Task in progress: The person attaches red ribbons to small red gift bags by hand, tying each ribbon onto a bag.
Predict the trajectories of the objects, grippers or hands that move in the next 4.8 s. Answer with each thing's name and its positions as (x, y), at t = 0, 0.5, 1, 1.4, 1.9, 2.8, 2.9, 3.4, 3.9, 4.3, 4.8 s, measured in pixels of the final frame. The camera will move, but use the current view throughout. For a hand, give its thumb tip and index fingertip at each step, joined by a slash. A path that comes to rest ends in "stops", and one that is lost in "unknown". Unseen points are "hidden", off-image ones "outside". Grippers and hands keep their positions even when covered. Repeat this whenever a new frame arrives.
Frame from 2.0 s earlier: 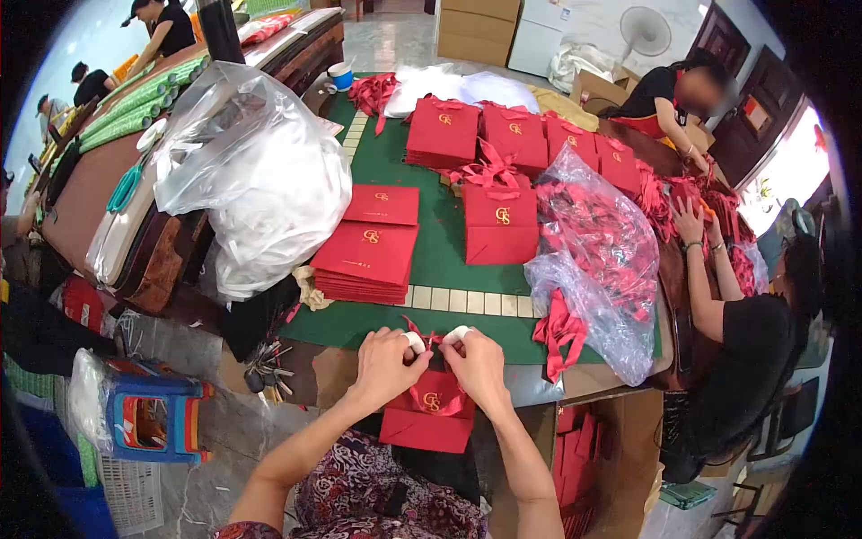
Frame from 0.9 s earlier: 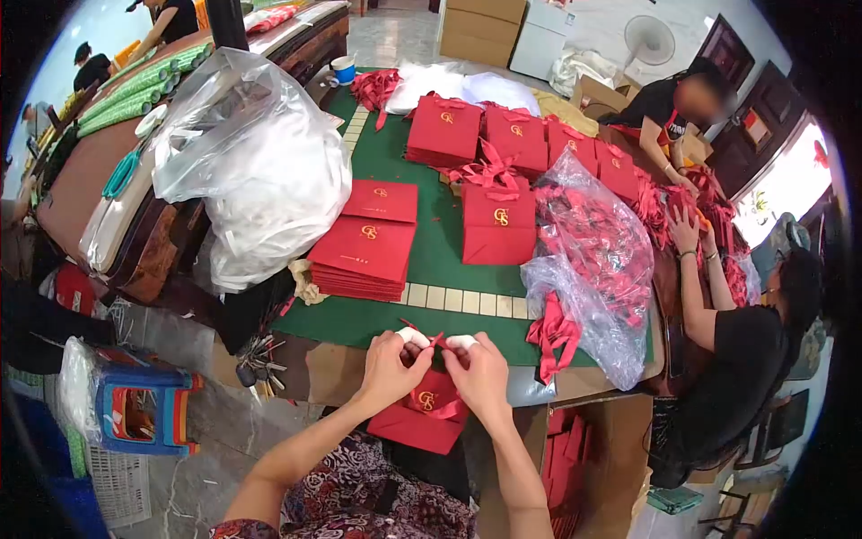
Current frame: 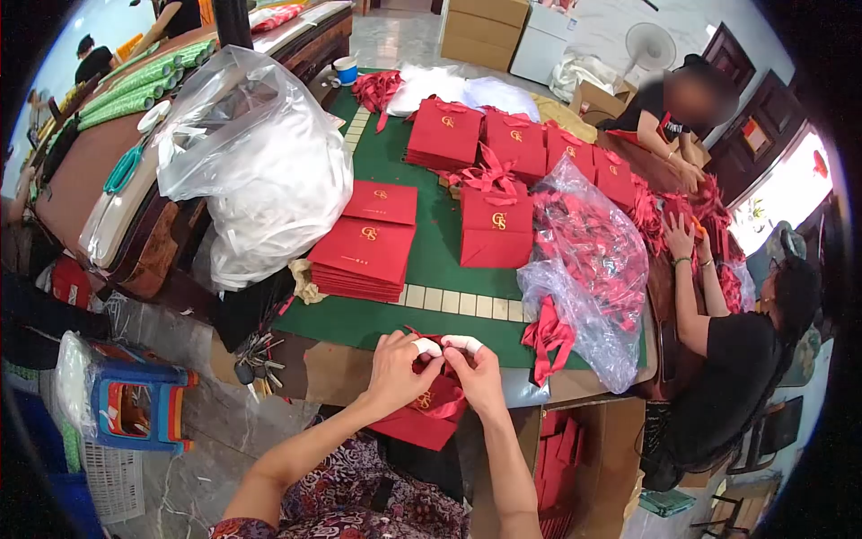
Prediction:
red gift bag with gold logo: (422, 408) (440, 389) (456, 341) (503, 221) (505, 230) stops
red gift bag with gold logo: (380, 203) (380, 203) (380, 203) (380, 203) (368, 201) (433, 363) (431, 365) (433, 374) (417, 387) (418, 391) (418, 398)
red satin ribbon: (443, 399) (461, 368) (479, 283) (509, 180) (517, 199) (517, 199) (517, 199) (517, 199) (517, 199) hidden hidden
red satin ribbon: hidden hidden hidden (545, 341) (544, 341) (505, 347) (501, 348) (485, 385) (518, 387) stops
left hand: (440, 359)/(434, 358) (420, 379)/(415, 348) (424, 333)/(417, 292) (492, 214)/(470, 192) (414, 231)/(400, 192) (435, 425)/(451, 402) (434, 431)/(446, 409) (453, 365)/(462, 334) (438, 368)/(435, 346) (430, 368)/(439, 353) (429, 372)/(437, 359)
right hand: (447, 348)/(443, 339) (482, 326)/(476, 326) (514, 315)/(517, 301) (537, 358)/(550, 343) (534, 366)/(533, 352) (510, 337)/(518, 338) (506, 334)/(518, 335) (495, 355)/(499, 347) (449, 365)/(453, 359) stops

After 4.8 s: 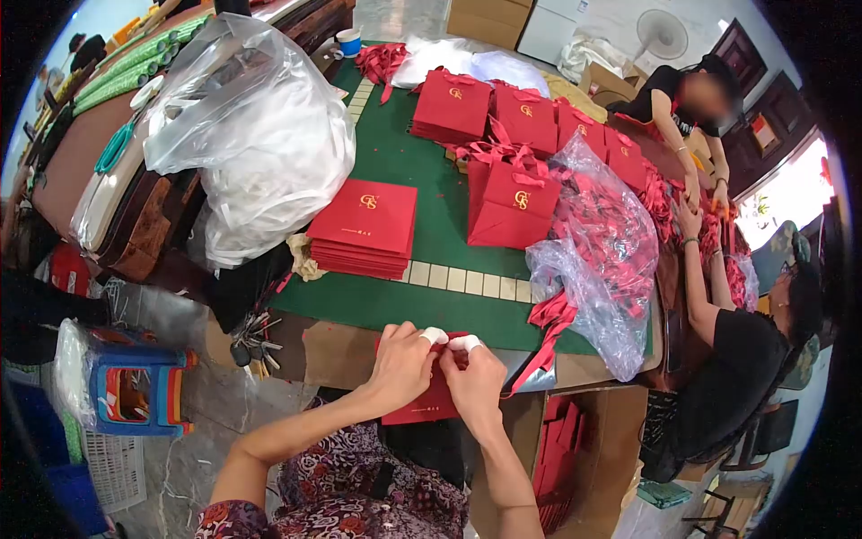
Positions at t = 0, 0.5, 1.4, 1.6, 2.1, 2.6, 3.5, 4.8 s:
red gift bag with gold logo: (422, 381) (417, 384) (411, 384) (397, 372) (396, 358) (391, 357) (393, 365) (418, 378)
red satin ribbon: (525, 375) (469, 377) (454, 374) (437, 372) (442, 356) (429, 347) (432, 334) (429, 329)
left hand: (433, 355)/(442, 340) (440, 361)/(434, 344) (441, 390)/(444, 379) (422, 353)/(419, 337) (412, 354)/(407, 324) (414, 381)/(427, 386) (374, 334)/(375, 313) (395, 347)/(398, 339)
right hand: (449, 351)/(456, 345) (469, 342)/(470, 334) (459, 312)/(455, 313) (465, 329)/(469, 324) (452, 378)/(459, 380) (451, 353)/(469, 343) (398, 342)/(400, 330) (409, 356)/(414, 350)

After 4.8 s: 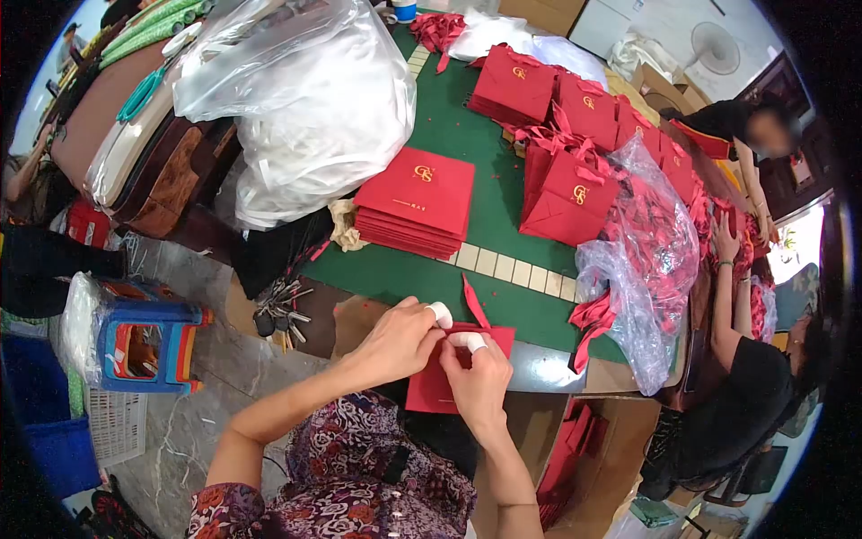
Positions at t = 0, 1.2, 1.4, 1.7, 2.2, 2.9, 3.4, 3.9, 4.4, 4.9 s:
red gift bag with gold logo: (455, 369) (454, 383) (451, 383) (448, 385) (444, 385) (460, 380) (445, 386) (466, 340) (435, 342) (433, 348)
red satin ribbon: (474, 318) (468, 373) (466, 368) (463, 370) (461, 372) (485, 342) (494, 315) (455, 272) (438, 274) (441, 276)
red satin ribbon: hidden hidden hidden hidden hidden hidden hidden (601, 349) (605, 350) (557, 339)
left hand: (436, 334)/(441, 325) (452, 341)/(444, 327) (451, 327)/(440, 318) (453, 323)/(440, 319) (451, 321)/(443, 319) (452, 369)/(447, 318) (433, 366)/(432, 324) (468, 358)/(466, 309) (445, 368)/(459, 346) (445, 373)/(458, 354)
right hand: (450, 345)/(456, 340) (464, 302)/(460, 303) (472, 299)/(472, 296) (458, 305)/(467, 299) (472, 302)/(475, 294) (499, 300)/(491, 302) (517, 295)/(526, 284) (435, 380)/(462, 344) (556, 378)/(567, 371) (509, 348)/(507, 340)

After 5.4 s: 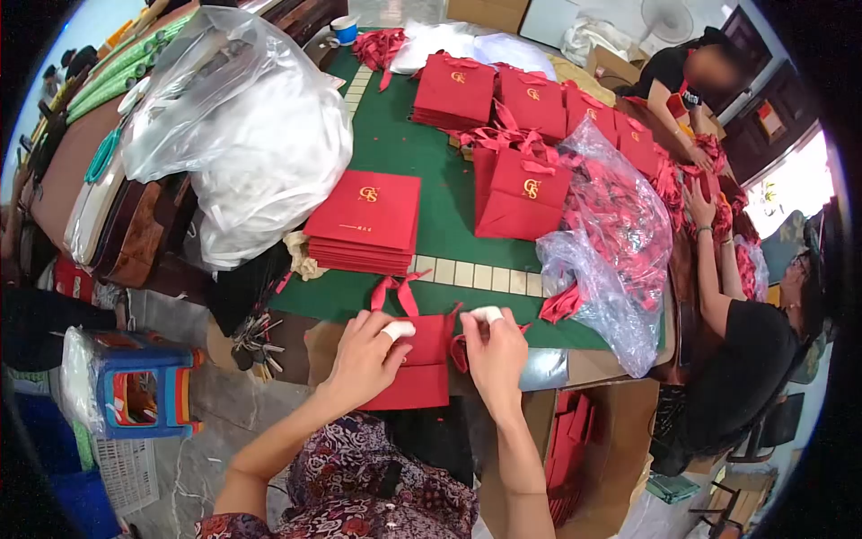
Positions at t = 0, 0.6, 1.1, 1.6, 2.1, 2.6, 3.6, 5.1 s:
red satin ribbon: (395, 291) (403, 293) (405, 301) (405, 300) (406, 300) (418, 303) (421, 289) (416, 297)
red satin ribbon: (461, 349) (471, 330) (472, 339) (468, 341) (464, 348) (457, 375) (483, 348) (403, 383)
left hand: (406, 350)/(408, 331) (413, 351)/(412, 325) (418, 353)/(425, 338) (415, 351)/(423, 337) (419, 349)/(422, 336) (423, 364)/(435, 350) (427, 342)/(425, 327) (381, 333)/(382, 310)
right hand: (465, 319)/(475, 321) (441, 339)/(441, 332) (436, 345)/(444, 342) (437, 351)/(440, 343) (442, 345)/(444, 338) (438, 351)/(432, 347) (501, 337)/(507, 334) (417, 354)/(416, 347)

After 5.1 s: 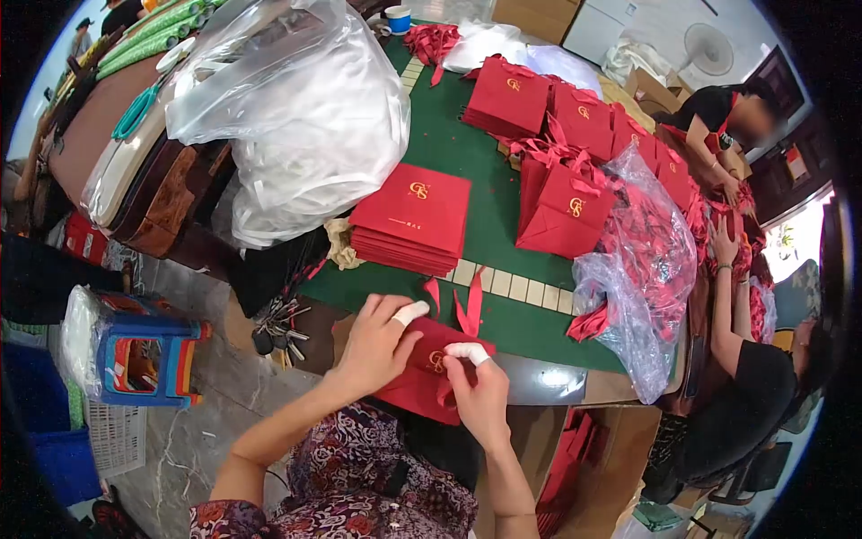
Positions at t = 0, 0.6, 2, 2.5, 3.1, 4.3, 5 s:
red gift bag with gold logo: (428, 369) (435, 378) (452, 391) stops
red satin ribbon: (458, 302) (457, 308) (454, 322) (460, 322) (457, 318) (456, 300) (458, 326)
red satin ribbon: (448, 391) (457, 372) (462, 417) (463, 418) (469, 403) (466, 394) (505, 321)
left hand: (417, 334)/(423, 311) (419, 339)/(423, 332) (439, 374)/(452, 363) (437, 372)/(449, 363) (450, 369)/(450, 358) (461, 331)/(456, 327) (447, 384)/(439, 352)
right hand: (451, 359)/(451, 352) (434, 349)/(441, 343) (458, 352)/(462, 350) (458, 359)/(460, 355) (468, 325)/(467, 331) (473, 328)/(468, 320) (521, 285)/(517, 283)

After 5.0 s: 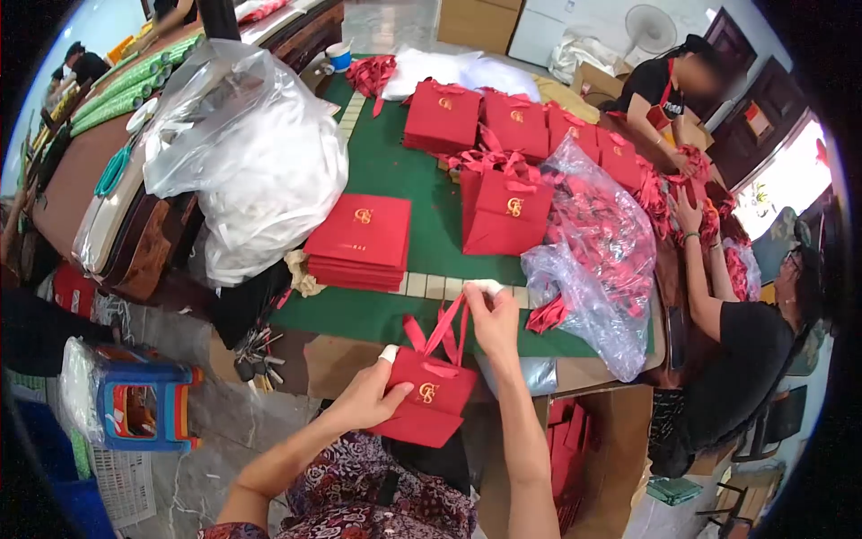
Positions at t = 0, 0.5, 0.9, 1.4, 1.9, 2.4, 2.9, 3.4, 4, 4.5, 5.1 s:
red gift bag with gold logo: (423, 399) (476, 226) (510, 222) stops
red gift bag with gold logo: (360, 228) (360, 228) (360, 228) (360, 228) (383, 276) (439, 360) (442, 355) (442, 351) (437, 359) (435, 357) (436, 366)
red satin ribbon: (415, 333) (453, 165) hidden hidden hidden hidden hidden hidden hidden hidden hidden
red satin ribbon: (453, 321) (494, 180) (520, 183) (516, 189) stops
red satin ribbon: hidden hidden hidden hidden (550, 319) (550, 318) (538, 325) (516, 333) (523, 316) stops
left hand: (412, 387)/(402, 360) (451, 213)/(441, 183) (500, 214)/(480, 187) (440, 264)/(428, 208) (381, 320)/(406, 296) (438, 411)/(463, 387) (463, 396)/(472, 365) (465, 390)/(470, 379) (452, 341)/(453, 315) (454, 344)/(459, 334) (447, 343)/(453, 331)
right hand: (467, 286)/(465, 286) (509, 333)/(508, 323) (499, 340)/(498, 330) (487, 334)/(486, 323) (453, 313)/(453, 299) (540, 333)/(547, 325) (516, 363)/(521, 357) (473, 392)/(482, 378) (480, 339)/(483, 332) (472, 343)/(476, 340) (463, 344)/(473, 340)

